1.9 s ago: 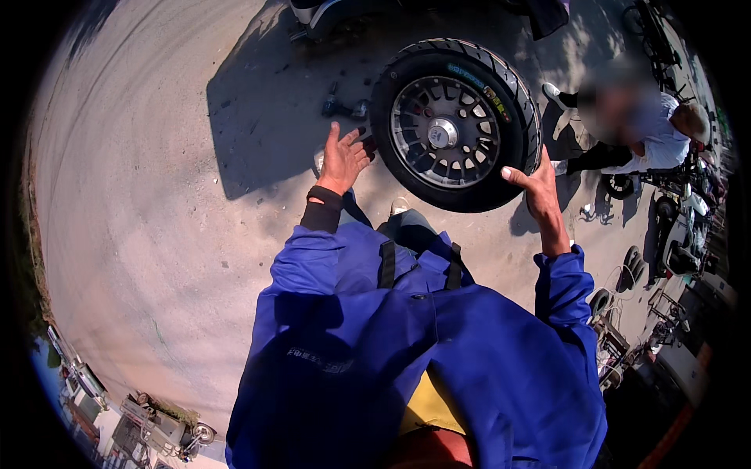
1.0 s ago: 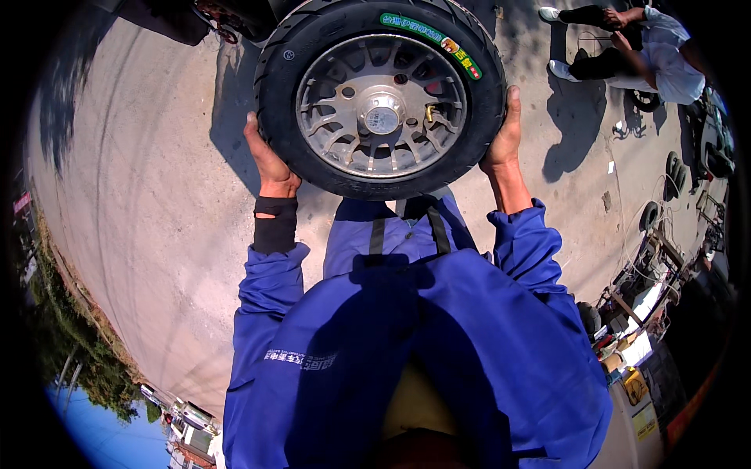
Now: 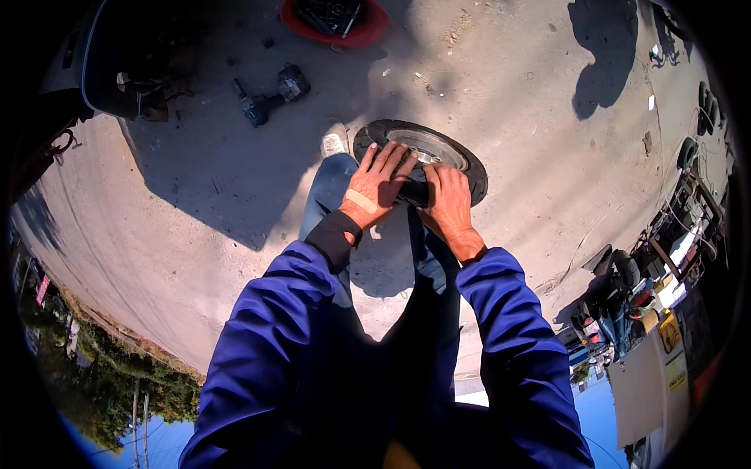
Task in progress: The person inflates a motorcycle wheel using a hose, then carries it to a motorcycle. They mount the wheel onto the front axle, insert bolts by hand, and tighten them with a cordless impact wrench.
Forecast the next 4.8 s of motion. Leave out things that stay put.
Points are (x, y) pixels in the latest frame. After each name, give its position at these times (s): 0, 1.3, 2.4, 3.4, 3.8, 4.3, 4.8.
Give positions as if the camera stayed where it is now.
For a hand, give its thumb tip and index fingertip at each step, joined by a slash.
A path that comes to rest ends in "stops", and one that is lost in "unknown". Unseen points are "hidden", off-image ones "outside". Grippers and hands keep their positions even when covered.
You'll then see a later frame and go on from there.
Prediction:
wheel with black tire and silver rim: (420, 162) (423, 134) (226, 42) (201, 33) (200, 34) (194, 34) (192, 36)
left hand: (395, 194)/(412, 154) (403, 193)/(385, 160) (183, 115)/(198, 91) (151, 107)/(161, 88) (141, 100)/(148, 84) (135, 95)/(126, 89) (168, 92)/(164, 82)
right hand: (426, 196)/(428, 164) (438, 157)/(437, 111) (286, 1)/outside outside outside outside outside

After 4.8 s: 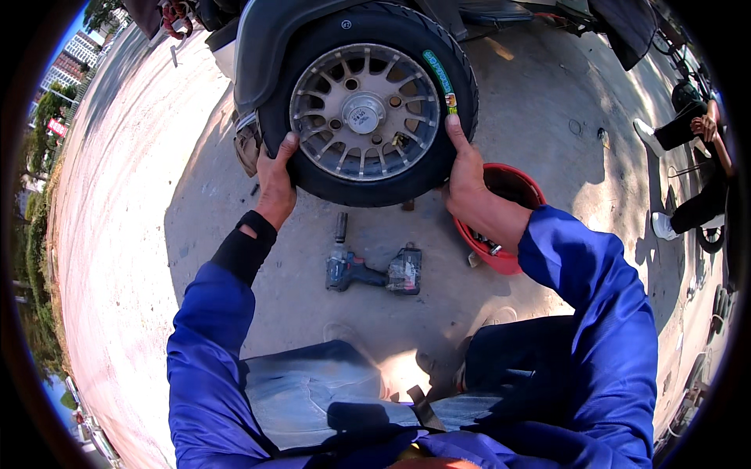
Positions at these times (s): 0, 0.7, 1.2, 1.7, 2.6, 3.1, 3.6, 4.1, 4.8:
wheel with black tire and silver rim: (366, 108) (371, 103) (375, 105) (380, 106) (377, 103) (366, 89) stops
left hand: (290, 132)/(290, 124) (278, 111)/(269, 111) (285, 109)/(256, 111) (295, 108)/(260, 99) (290, 136)/(267, 109) (269, 115)/(256, 99) (275, 107)/(254, 93) (316, 183)/(313, 174) (406, 204)/(411, 199)
right hand: (452, 118)/(443, 137) (457, 37)/(442, 42) (451, 43)/(442, 40) (453, 55)/(455, 41) (465, 46)/(441, 57) (458, 46)/(433, 51) (451, 55)/(442, 49) (435, 131)/(441, 123) (426, 250)/(419, 246)

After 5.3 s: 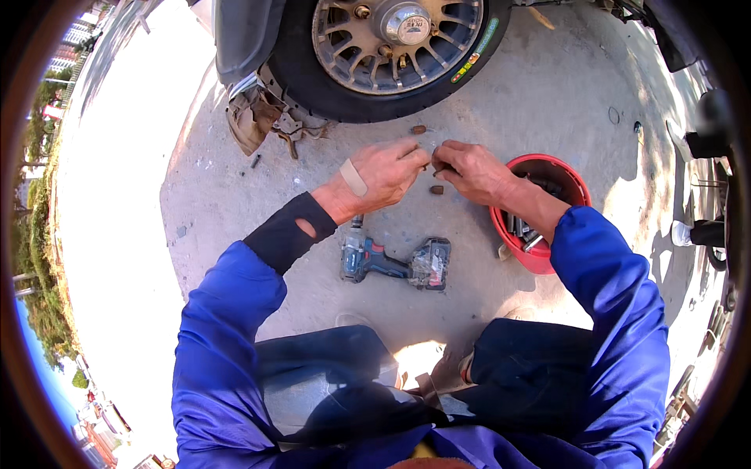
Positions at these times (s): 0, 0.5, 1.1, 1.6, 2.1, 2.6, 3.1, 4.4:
small metal washer: (434, 162) outside hidden hidden hidden hidden hidden hidden
left hand: (416, 171)/(421, 162) (359, 27)/(368, 7) (363, 19)/outside (374, 6)/outside (389, 61)/(401, 51) (381, 59)/(388, 45) (370, 53)/(365, 39) (415, 160)/(425, 154)
right hand: (441, 176)/(437, 164) outside outside outside (504, 38)/(505, 19) (540, 120)/(542, 103) (537, 137)/(548, 108) (549, 157)/(546, 139)

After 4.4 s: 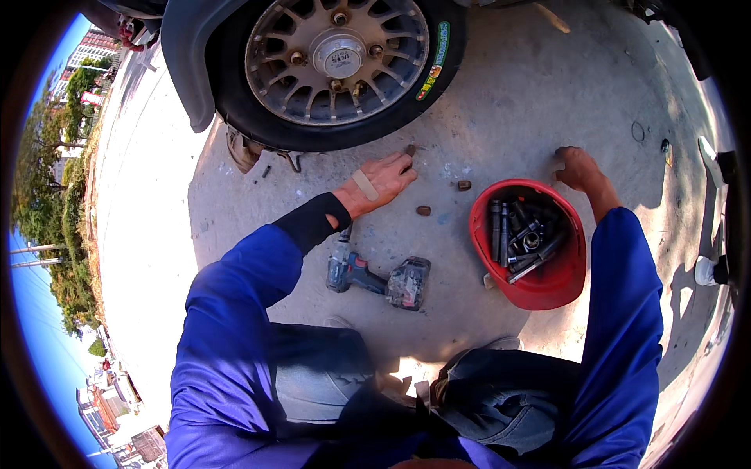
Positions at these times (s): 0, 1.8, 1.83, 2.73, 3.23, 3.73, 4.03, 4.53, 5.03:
rusty lug nut: (464, 185) (456, 165) (454, 164) (399, 55) (392, 45) (385, 44) (388, 44) (386, 46) (396, 46)
left hand: (401, 178)/(412, 173) (318, 171)/(314, 149) (317, 174)/(309, 151) (307, 114)/(281, 85) (310, 121)/(288, 95) stops
right hand: (561, 177)/(561, 156) (465, 169)/(466, 163) (461, 169)/(464, 163) (414, 59)/(429, 56) (399, 50)/(418, 38) (398, 54)/(420, 44) (415, 50)/(416, 34) (400, 50)/(428, 47) (410, 56)/(428, 53)

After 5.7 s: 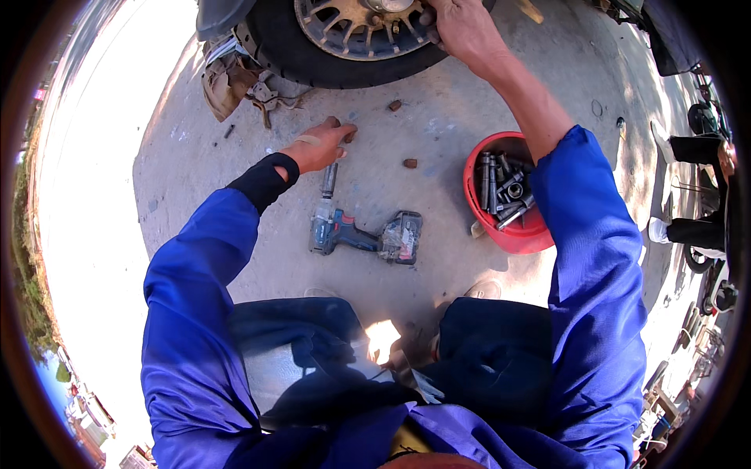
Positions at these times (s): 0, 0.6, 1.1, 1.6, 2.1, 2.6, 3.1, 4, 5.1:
rusty lug nut: (425, 12) (419, 3) outside outside outside stops
rusty lug nut: (349, 136) (372, 132) outside outside outside outside outside outside outside
rusty lug nut: (394, 106) (394, 106) (394, 106) (389, 102) (403, 98) outside outside outside outside
left hand: (341, 156)/(353, 133) (355, 145)/(371, 133) (337, 6)/outside (339, 12)/outside (338, 10)/outside (339, 6)/outside (344, 9)/outside (340, 10)/outside (316, 81)/(302, 44)
right hand: (420, 6)/(426, 15) outside/(432, 28) (418, 15)/(430, 36) (406, 121)/(392, 110) (407, 121)/(402, 107) outside outside outside outside

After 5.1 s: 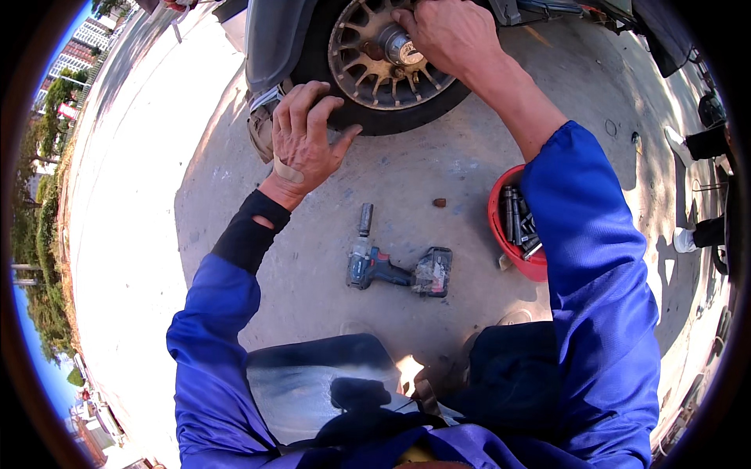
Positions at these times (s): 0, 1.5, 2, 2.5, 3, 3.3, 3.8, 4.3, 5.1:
left hand: (352, 126)/(339, 95) (359, 110)/(325, 99) (360, 111)/(329, 100) (358, 113)/(330, 102) (369, 120)/(340, 108) (370, 120)/(341, 109) (370, 119)/(343, 108) (368, 120)/(342, 109) (374, 135)/(353, 120)
right hand: (401, 14)/(434, 31) (389, 76)/(411, 94) (393, 79)/(422, 90) (393, 76)/(410, 91) (393, 76)/(422, 88) (396, 72)/(414, 89) (398, 79)/(413, 82) (392, 72)/(422, 93) (396, 78)/(409, 104)

